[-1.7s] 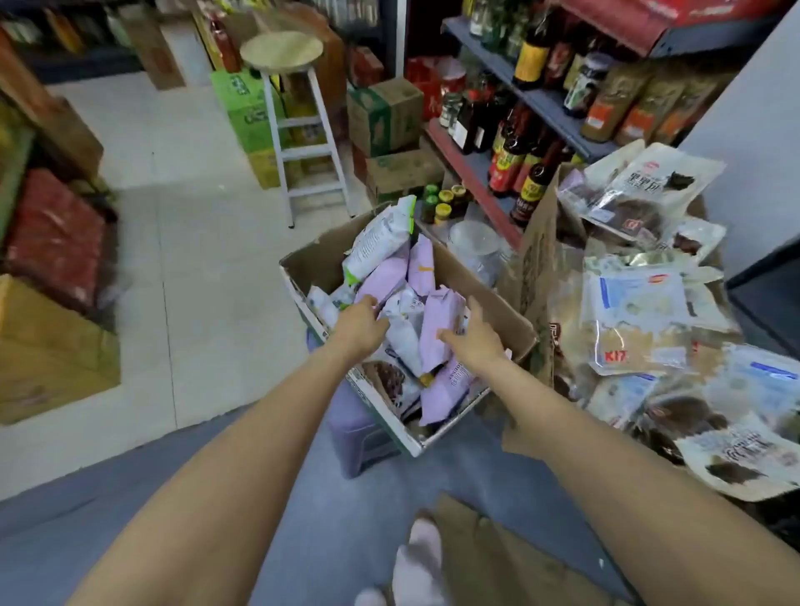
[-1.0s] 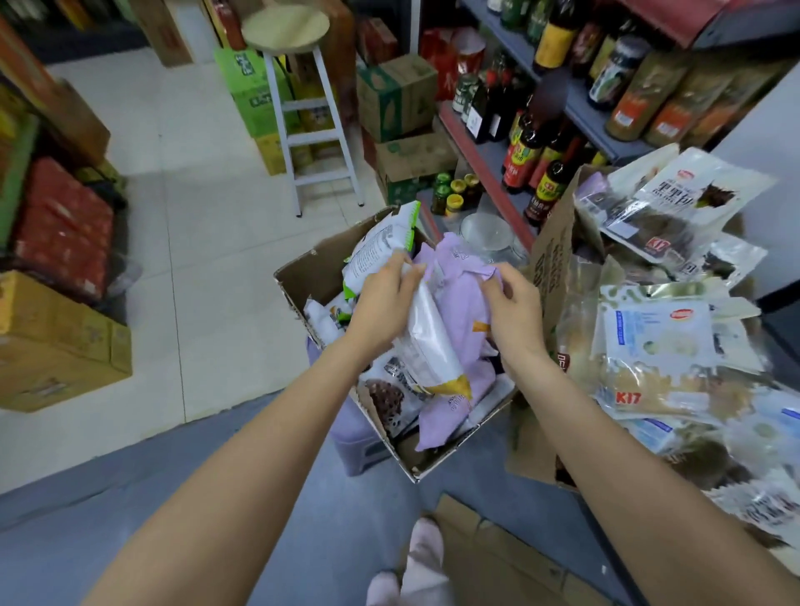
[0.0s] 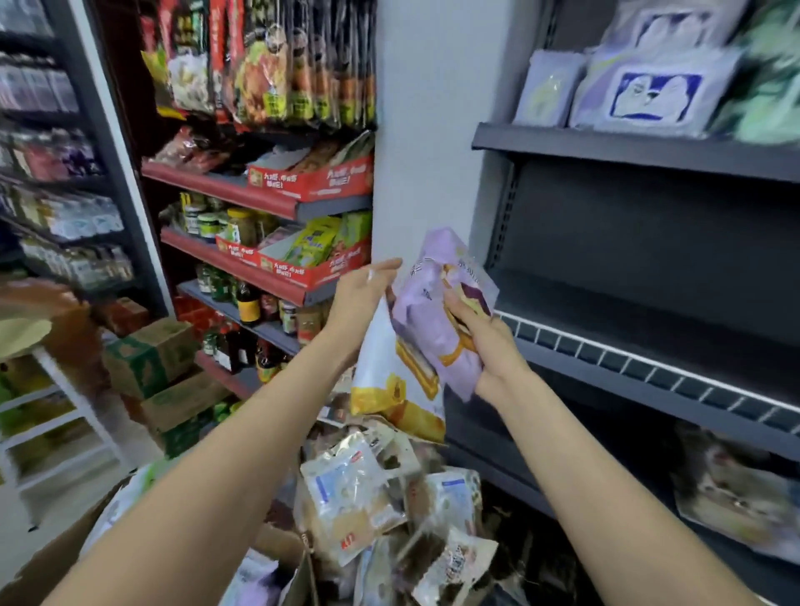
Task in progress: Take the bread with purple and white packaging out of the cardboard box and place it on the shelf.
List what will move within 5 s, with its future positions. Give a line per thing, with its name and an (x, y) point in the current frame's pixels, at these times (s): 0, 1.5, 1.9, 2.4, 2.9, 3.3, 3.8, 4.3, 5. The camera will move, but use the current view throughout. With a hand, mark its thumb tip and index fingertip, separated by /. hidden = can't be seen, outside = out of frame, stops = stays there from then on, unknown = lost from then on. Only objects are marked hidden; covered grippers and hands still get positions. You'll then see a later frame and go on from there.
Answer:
purple mousse bread packet: (444, 312) (528, 234) (530, 237) (516, 235) stops
white and yellow toast packet: (394, 372) (458, 262) (476, 263) (516, 265) (589, 269) (562, 273) (568, 262) (578, 259) (578, 259)
left hand: (385, 273)/(402, 263) (465, 226)/(458, 226) (479, 231)/(474, 216) (522, 211)/(518, 216) (538, 233)/(537, 217) (537, 260)/(543, 227) (534, 250)/(533, 235) (304, 336)/(309, 335) (65, 586)/(70, 557)
right hand: (442, 285)/(443, 293) (534, 237)/(544, 235) (520, 249)/(547, 239) (541, 241)/(543, 226) (611, 248)/(619, 240) (591, 261)/(619, 242) (565, 256)/(563, 232) (344, 328)/(333, 329) (99, 527)/(158, 500)

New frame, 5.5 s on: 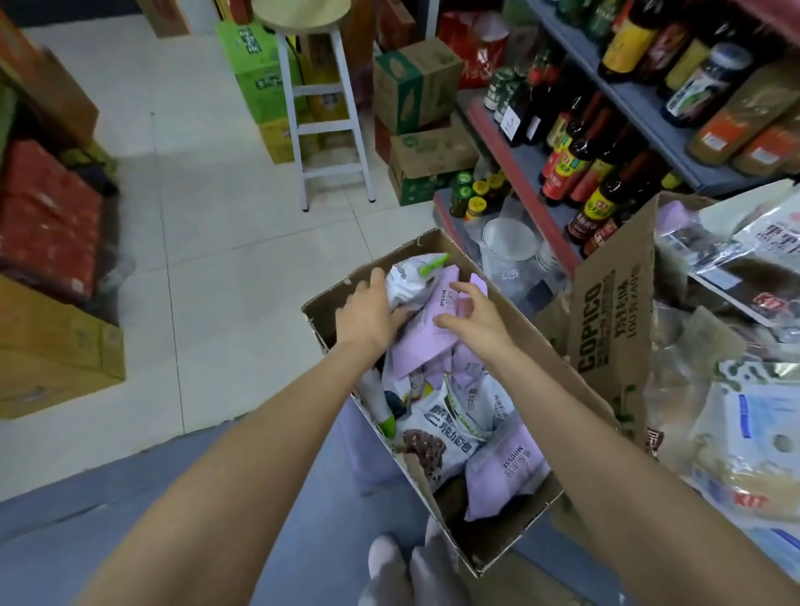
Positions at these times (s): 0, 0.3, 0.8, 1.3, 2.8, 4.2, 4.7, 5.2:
white and green chocolate bread packet: (410, 280) (382, 287) (676, 63) hidden hidden hidden hidden hidden
purple mousse bread packet: (428, 325) (425, 322) (792, 76) hidden hidden hidden hidden hidden
left hand: (404, 306)/(380, 286) (378, 307)/(357, 286) (633, 95)/(570, 74) unknown
right hand: (434, 311)/(446, 286) (438, 309)/(455, 282) (706, 162)/(753, 62) unknown

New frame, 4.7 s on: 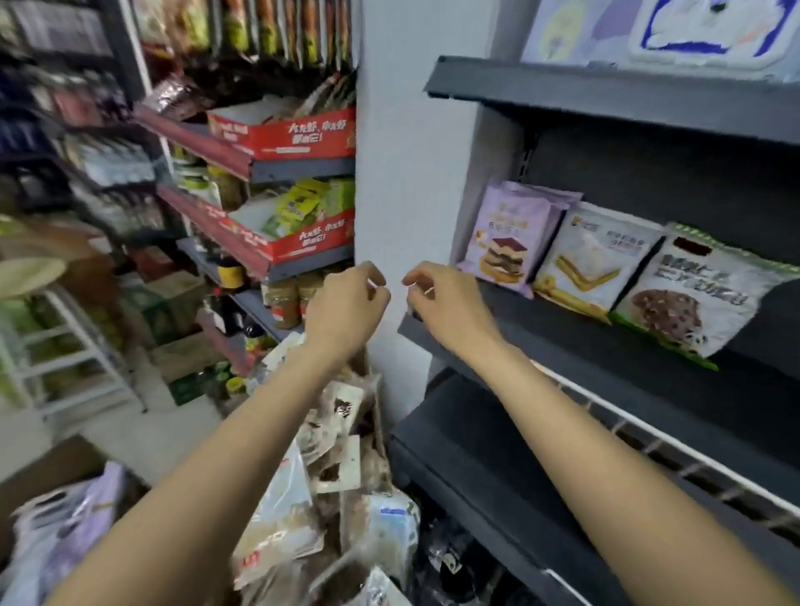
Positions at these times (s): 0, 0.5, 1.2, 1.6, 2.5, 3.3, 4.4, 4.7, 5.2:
purple mousse bread packet: (104, 523) (104, 523) (89, 519) (35, 464) (442, 267) (505, 241) (480, 241) stops
white and blue toast packet: hidden hidden (61, 569) (16, 490) (367, 238) (424, 241) (523, 253) (729, 303) outside
left hand: (379, 282)/(382, 278) (35, 475)/(39, 481) (44, 579)/(37, 545) outside (352, 203)/(350, 217) (413, 197)/(409, 206) (510, 208)/(513, 207) (669, 272)/(651, 252) (715, 341)/(755, 284)
right hand: (414, 288)/(401, 283) (77, 483)/(83, 485) (86, 512)/(88, 471) (22, 447)/(46, 439) (446, 218)/(451, 235) (504, 203)/(500, 201) (562, 208)/(562, 217) outside outside

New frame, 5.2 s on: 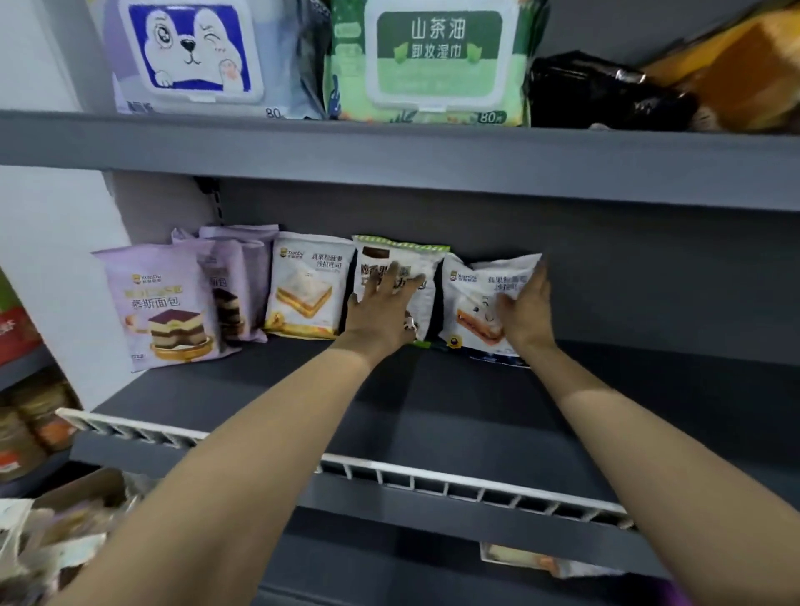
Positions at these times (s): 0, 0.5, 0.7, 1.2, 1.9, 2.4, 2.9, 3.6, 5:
purple mousse bread packet: hidden hidden hidden hidden outside outside outside (51, 330) (150, 319)
white and green chocolate bread packet: hidden hidden hidden hidden outside outside hidden outside (175, 315)
left hand: (411, 328)/(419, 271) (396, 306)/(402, 267) (325, 298)/(322, 281) outside outside outside outside outside (180, 303)/(183, 291)
right hand: (505, 297)/(538, 257) (451, 312)/(444, 263) (357, 297)/(344, 278) outside outside outside outside (50, 350)/(90, 326) (232, 294)/(277, 252)

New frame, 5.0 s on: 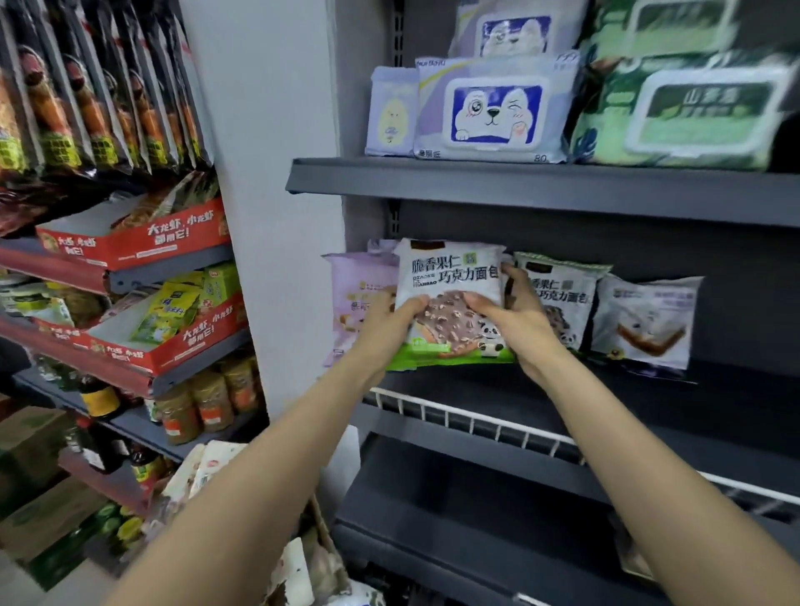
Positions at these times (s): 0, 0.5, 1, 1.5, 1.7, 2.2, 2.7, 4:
white and green chocolate bread packet: (452, 306) (557, 314) (572, 311) hidden hidden hidden hidden hidden
white and green chocolate bread packet: hidden hidden hidden hidden hidden outside outside (471, 307)
white and green chocolate bread packet: outside outside outside outside outside outside outside (549, 299)
left hand: (425, 299)/(420, 290) (518, 333)/(497, 291) (491, 316)/(484, 304) (112, 520)/(125, 522) outside outside outside (451, 274)/(443, 260)
right hand: (465, 295)/(491, 264) (572, 327)/(588, 268) (533, 318)/(530, 276) (154, 511)/(145, 512) outside outside outside (551, 282)/(569, 244)

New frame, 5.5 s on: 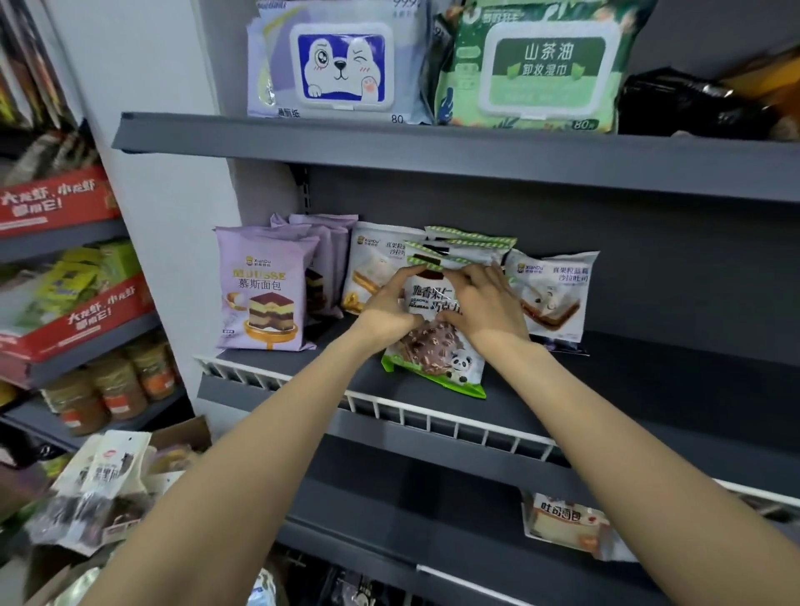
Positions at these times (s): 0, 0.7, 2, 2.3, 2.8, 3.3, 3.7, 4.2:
purple mousse bread packet: hidden hidden outside outside outside (260, 324) (270, 274) (252, 298)
white toast packet with blue lettering: hidden hidden outside outside outside (21, 353) outside outside
left hand: (421, 319)/(426, 267) (39, 446)/(47, 429) outside outside outside (63, 260)/(91, 276) outside/(2, 253) (14, 253)/(31, 259)
right hand: (438, 308)/(447, 261) (99, 410)/(85, 407) outside outside outside (246, 259)/(304, 270) (289, 253)/(307, 253) (260, 284)/(307, 252)

